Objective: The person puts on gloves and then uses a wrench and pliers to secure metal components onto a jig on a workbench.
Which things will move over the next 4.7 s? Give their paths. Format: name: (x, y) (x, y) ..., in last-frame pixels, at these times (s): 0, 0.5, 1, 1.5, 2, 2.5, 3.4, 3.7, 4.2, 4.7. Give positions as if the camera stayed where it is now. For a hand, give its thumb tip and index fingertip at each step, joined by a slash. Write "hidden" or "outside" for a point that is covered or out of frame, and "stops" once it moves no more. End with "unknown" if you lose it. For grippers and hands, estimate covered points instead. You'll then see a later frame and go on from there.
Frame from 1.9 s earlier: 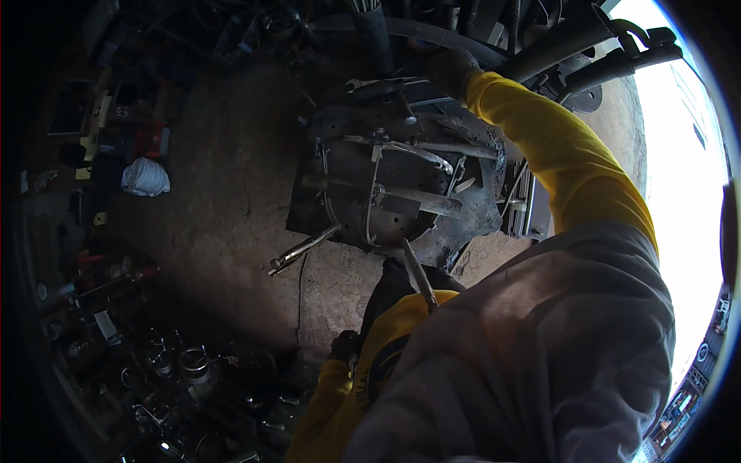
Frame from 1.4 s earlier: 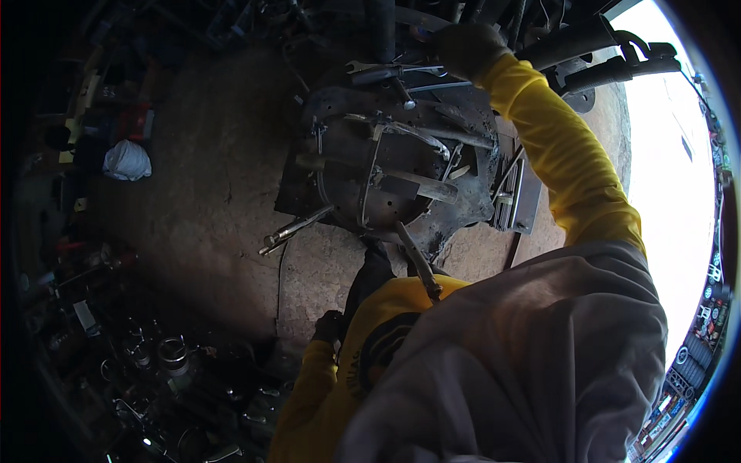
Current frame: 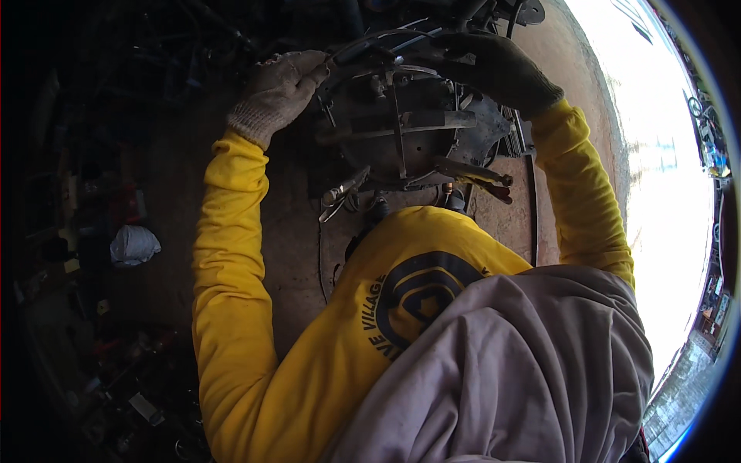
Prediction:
curved thin metal rod: (376, 36) (389, 56) (381, 58) (376, 66) (380, 60) (396, 60) (406, 72) (408, 71) (385, 64) (383, 68)
left hand: (325, 66)/(326, 57) (337, 78)/(340, 65) (331, 80)/(335, 68) (326, 83)/(331, 71) (318, 80)/(331, 65) (353, 79)/(354, 58) (370, 81)/(365, 68) (371, 81)/(364, 69) (349, 65)/(345, 56) (331, 82)/(336, 73)
right hand: (451, 59)/(444, 39) (450, 65)/(442, 58) (434, 62)/(437, 59) (444, 60)/(449, 61) (449, 63)/(448, 63) (441, 60)/(433, 57) (419, 64)/(402, 61) (418, 61)/(399, 58) (407, 73)/(385, 69) (403, 75)/(383, 69)

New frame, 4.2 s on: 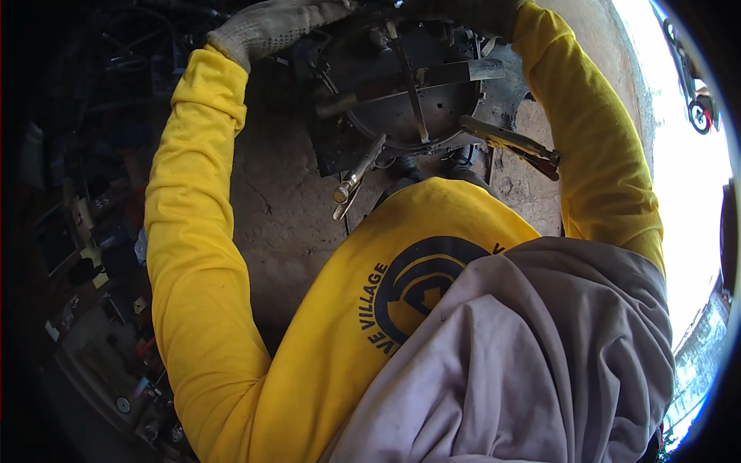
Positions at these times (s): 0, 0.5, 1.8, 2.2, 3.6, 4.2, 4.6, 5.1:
curved thin metal rod: (396, 12) (394, 17) (424, 18) (429, 15) (398, 25) (395, 16) (381, 10) (388, 7)
left hand: (350, 17)/(345, 7) (332, 39)/(338, 28) (391, 19)/(383, 24) (375, 27)/(375, 38) (347, 38)/(324, 28) (338, 32)/(318, 22) (338, 29)/(319, 19) (350, 25)/(329, 15)
right hand: (425, 20)/(396, 17) (421, 23)/(395, 17) outside (617, 65)/(599, 53) (485, 7)/outside (482, 37)/(474, 24) (526, 34)/(524, 20) (487, 249)/(485, 257)

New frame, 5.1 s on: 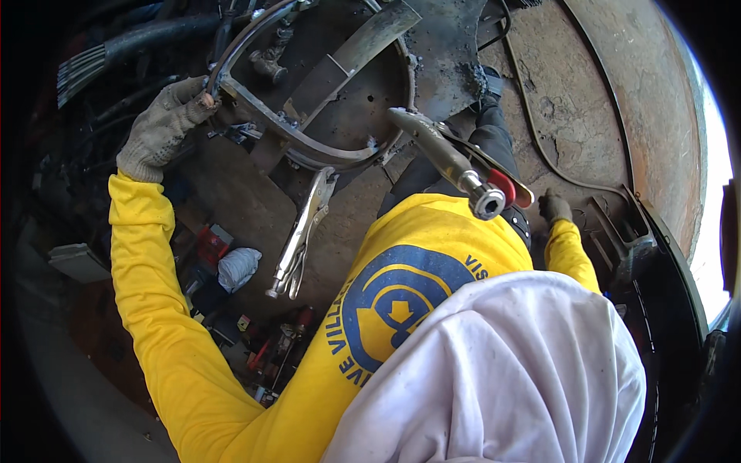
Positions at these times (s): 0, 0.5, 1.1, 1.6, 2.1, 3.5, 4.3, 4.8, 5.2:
curved thin metal rod: (243, 36) (233, 29) hidden hidden (267, 22) (186, 211) (161, 222) (142, 230) outside
left hand: (212, 99)/(207, 85) (201, 96)/(195, 84) (209, 81)/(233, 66) (228, 72)/(255, 51) (247, 61)/(244, 59) (199, 218)/(208, 207) (324, 228)/(333, 230) (168, 247)/(174, 234) outside
right hand: (541, 190)/(542, 198) (533, 202)/(529, 205) (544, 209)/(545, 210) (514, 190)/(513, 194) (522, 197)/(525, 201) (518, 157)/(523, 155) (472, 150)/(476, 156) (509, 230)/(514, 220) (545, 200)/(543, 199)

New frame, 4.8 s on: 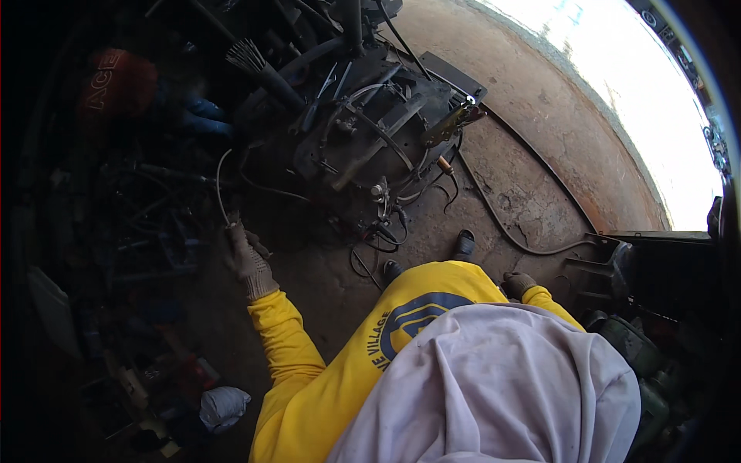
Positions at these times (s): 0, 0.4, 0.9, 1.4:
curved thin metal rod: (219, 193) (428, 86) (557, 147) (549, 66)
left hand: (232, 221)/(240, 216) (433, 242)/(443, 183) (552, 150)/(547, 149) (541, 64)/(537, 63)
right hand: (504, 286)/(505, 279) (523, 252)/(522, 255) (573, 149)/(564, 143) (568, 79)/(562, 75)

